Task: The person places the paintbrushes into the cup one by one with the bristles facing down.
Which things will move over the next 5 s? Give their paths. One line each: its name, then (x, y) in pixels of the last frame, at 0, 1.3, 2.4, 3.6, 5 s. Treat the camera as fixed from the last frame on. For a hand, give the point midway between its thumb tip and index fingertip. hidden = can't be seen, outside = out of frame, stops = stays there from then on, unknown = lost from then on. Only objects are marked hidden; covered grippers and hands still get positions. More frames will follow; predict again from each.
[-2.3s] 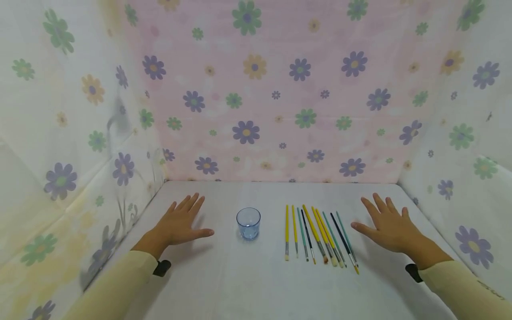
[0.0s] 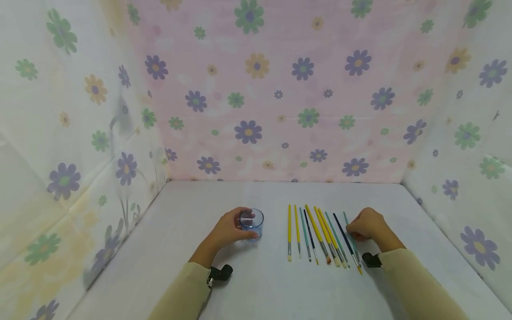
teal paintbrush: (353, 238) (319, 197) (279, 199) (268, 214) (268, 208)
right hand: (346, 231) (316, 188) (277, 195) (263, 211) (302, 200)

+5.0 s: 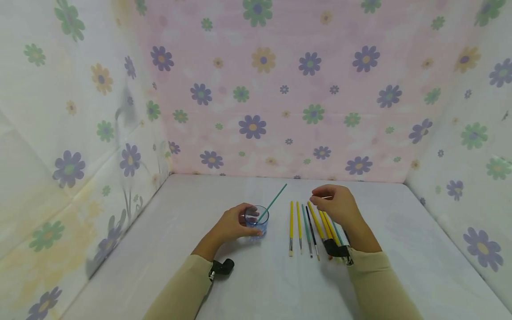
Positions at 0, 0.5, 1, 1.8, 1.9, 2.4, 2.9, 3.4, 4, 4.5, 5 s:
black paintbrush: (347, 237) (347, 237) (347, 237) (348, 238) (348, 238) (349, 237) (349, 233) (348, 222) (345, 208) (338, 202) (325, 194)
right hand: (305, 196) (329, 196) (341, 212) (340, 227) (340, 227) (340, 229) (343, 223) (343, 210) (342, 195) (337, 188) (326, 185)

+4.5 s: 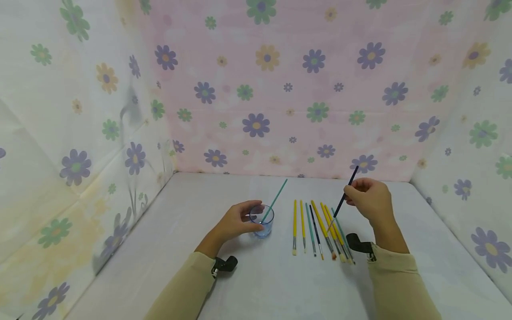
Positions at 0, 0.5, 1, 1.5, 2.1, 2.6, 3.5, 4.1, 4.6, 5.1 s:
black paintbrush: (342, 201) (329, 193) (315, 190) (301, 192) (287, 200) (280, 207) (276, 204) stops
right hand: (342, 187) (330, 184) (316, 184) (301, 187) (287, 195) (278, 202) (282, 201) (297, 193) (315, 190) (330, 195)

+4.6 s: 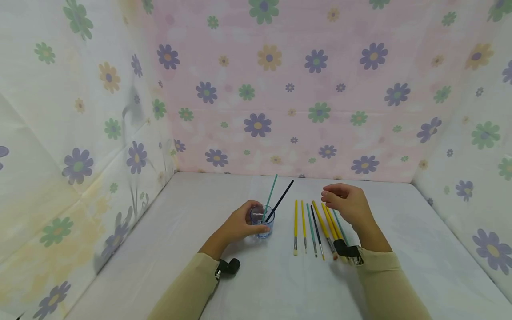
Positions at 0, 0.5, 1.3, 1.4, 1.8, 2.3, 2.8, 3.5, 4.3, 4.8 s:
teal paintbrush: (343, 235) (343, 235) (343, 235) (343, 235) (343, 235) (343, 235) (345, 236) (345, 237) (344, 232) (341, 219)
right hand: (317, 191) (331, 195) (341, 212) (340, 215) (339, 221) (337, 225) (336, 227) (337, 229) (338, 220) (337, 209)

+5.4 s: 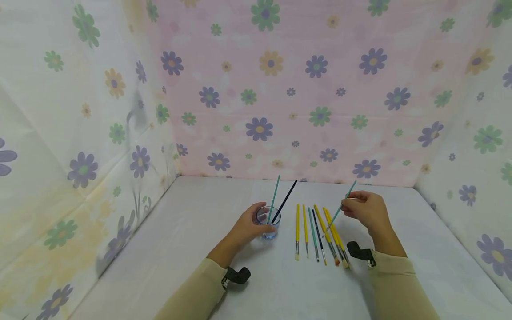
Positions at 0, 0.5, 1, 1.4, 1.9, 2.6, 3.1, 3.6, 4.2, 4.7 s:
teal paintbrush: (339, 209) (329, 199) (314, 196) (302, 201) (302, 199) (291, 206) (286, 212) (287, 212) (284, 205) (284, 205)
right hand: (338, 197) (330, 190) (314, 189) (302, 193) (302, 191) (291, 199) (285, 205) (285, 207) (299, 198) (312, 197)

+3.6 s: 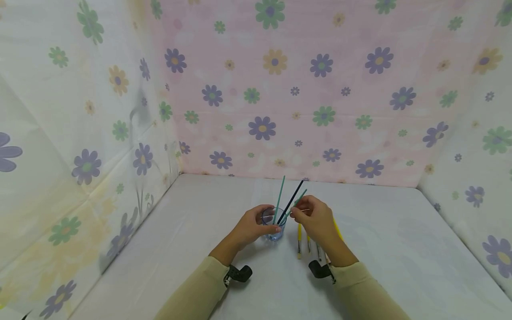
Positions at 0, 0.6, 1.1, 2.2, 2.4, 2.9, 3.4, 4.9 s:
right hand: (287, 207) (301, 198) (315, 197) (336, 216) (338, 222) (336, 228) stops

